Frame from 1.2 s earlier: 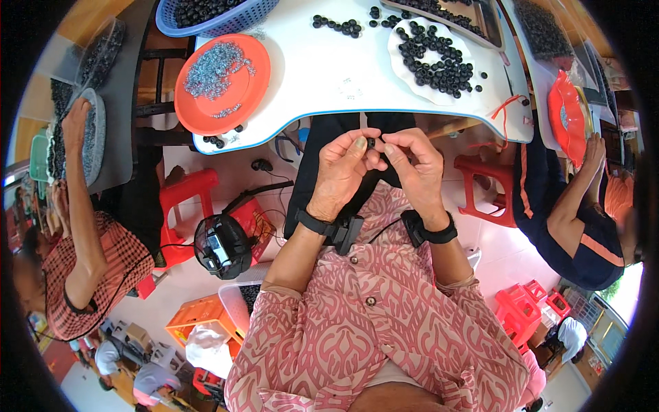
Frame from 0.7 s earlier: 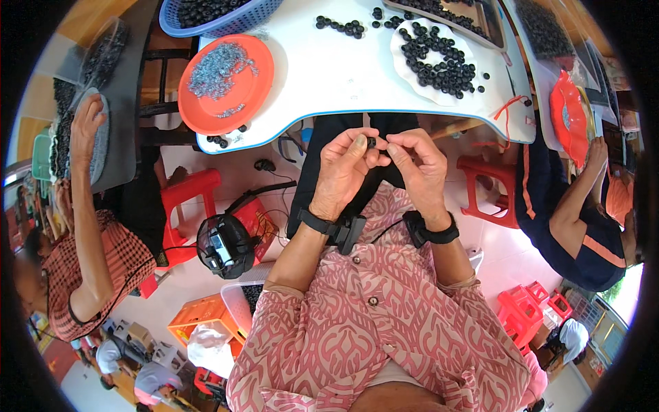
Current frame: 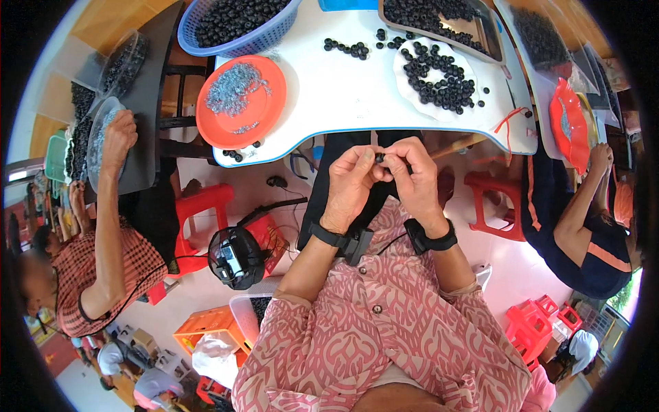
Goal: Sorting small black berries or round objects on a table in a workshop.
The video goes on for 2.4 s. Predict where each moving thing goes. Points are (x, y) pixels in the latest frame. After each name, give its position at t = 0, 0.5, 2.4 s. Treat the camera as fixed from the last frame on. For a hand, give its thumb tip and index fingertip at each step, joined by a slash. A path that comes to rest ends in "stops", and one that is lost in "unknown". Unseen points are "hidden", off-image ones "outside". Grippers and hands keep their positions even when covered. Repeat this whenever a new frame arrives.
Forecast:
left hand: (371, 153)/(380, 151) (370, 150)/(379, 142) (349, 62)/(350, 54)
right hand: (391, 155)/(391, 153) (397, 155)/(396, 150) (372, 171)/(381, 171)

